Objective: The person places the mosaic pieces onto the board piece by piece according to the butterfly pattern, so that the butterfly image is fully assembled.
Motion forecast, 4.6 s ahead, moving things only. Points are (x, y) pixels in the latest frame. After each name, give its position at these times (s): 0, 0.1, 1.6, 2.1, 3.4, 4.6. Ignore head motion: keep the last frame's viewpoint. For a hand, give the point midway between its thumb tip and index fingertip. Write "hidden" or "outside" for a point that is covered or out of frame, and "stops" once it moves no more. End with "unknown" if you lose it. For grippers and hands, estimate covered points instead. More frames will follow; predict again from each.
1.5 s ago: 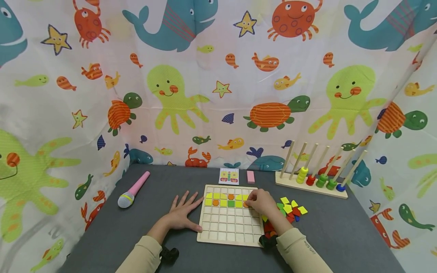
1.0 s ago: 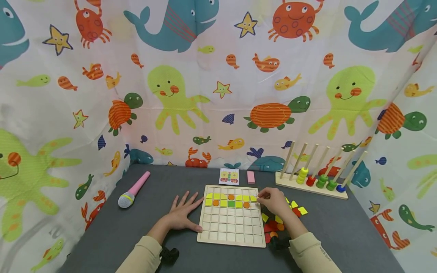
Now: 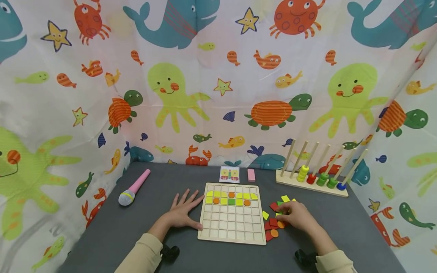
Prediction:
yellow square tile: (279, 215) (278, 215) (254, 201) stops
yellow quarter-circle tile: (266, 215) (266, 215) (266, 215) (266, 215) (264, 214) (266, 204)
right hand: (276, 214) (276, 214) (255, 198) (255, 200) (264, 211) (266, 204)

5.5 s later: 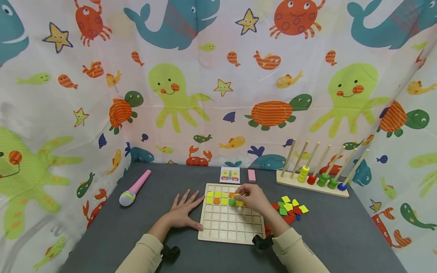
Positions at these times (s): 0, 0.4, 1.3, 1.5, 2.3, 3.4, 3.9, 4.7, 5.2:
yellow quarter-circle tile: (236, 195) (223, 200) (209, 207) stops
right hand: (237, 195) (224, 199) (209, 205) (209, 206) (209, 208) (208, 205) (214, 201) (248, 193) (270, 195)

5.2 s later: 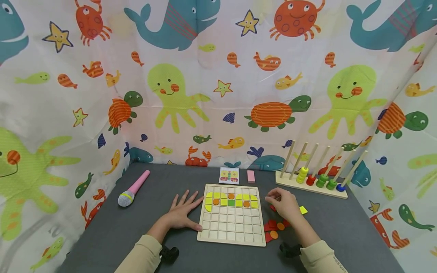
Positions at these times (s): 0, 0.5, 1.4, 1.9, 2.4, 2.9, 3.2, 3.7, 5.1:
yellow square tile: (285, 200) (284, 199) (258, 194) (234, 198) (218, 206) stops
right hand: (269, 195) (286, 199) (259, 192) (237, 197) (220, 203) (217, 206) (218, 205) (232, 203) (284, 205)

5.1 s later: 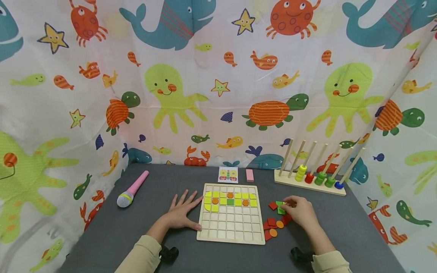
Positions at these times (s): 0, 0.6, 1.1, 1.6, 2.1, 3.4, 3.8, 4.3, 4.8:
yellow square tile: hidden (287, 205) (277, 200) (254, 197) (233, 204) (223, 208) stops
right hand: (283, 203) (289, 204) (275, 201) (253, 197) (236, 203) (226, 204) (239, 202) (262, 201) (277, 202)

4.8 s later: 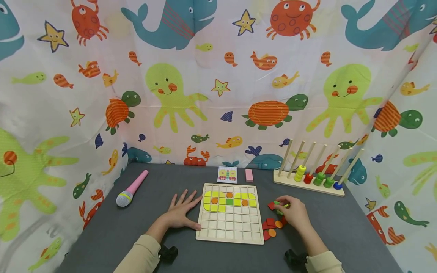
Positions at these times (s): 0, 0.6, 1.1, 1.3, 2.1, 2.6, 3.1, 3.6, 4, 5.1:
green square tile: (278, 203) (279, 203) (266, 195) (257, 194) (231, 207) stops
right hand: (276, 202) (279, 204) (268, 194) (259, 194) (233, 205) (231, 207) (237, 204) (258, 198) (277, 200) (283, 202)

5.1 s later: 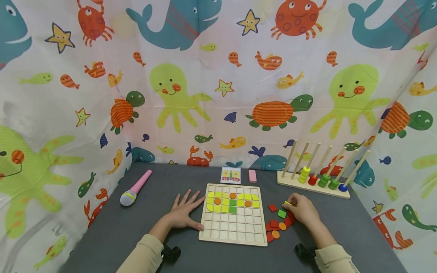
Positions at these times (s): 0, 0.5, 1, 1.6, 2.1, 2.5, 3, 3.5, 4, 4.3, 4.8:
yellow square tile: (287, 204) (273, 202) (251, 205) (241, 209) stops
right hand: (287, 204) (273, 199) (253, 202) (242, 206) (243, 206) (260, 200) (280, 198) (297, 202) (303, 208) (307, 211) (306, 206)

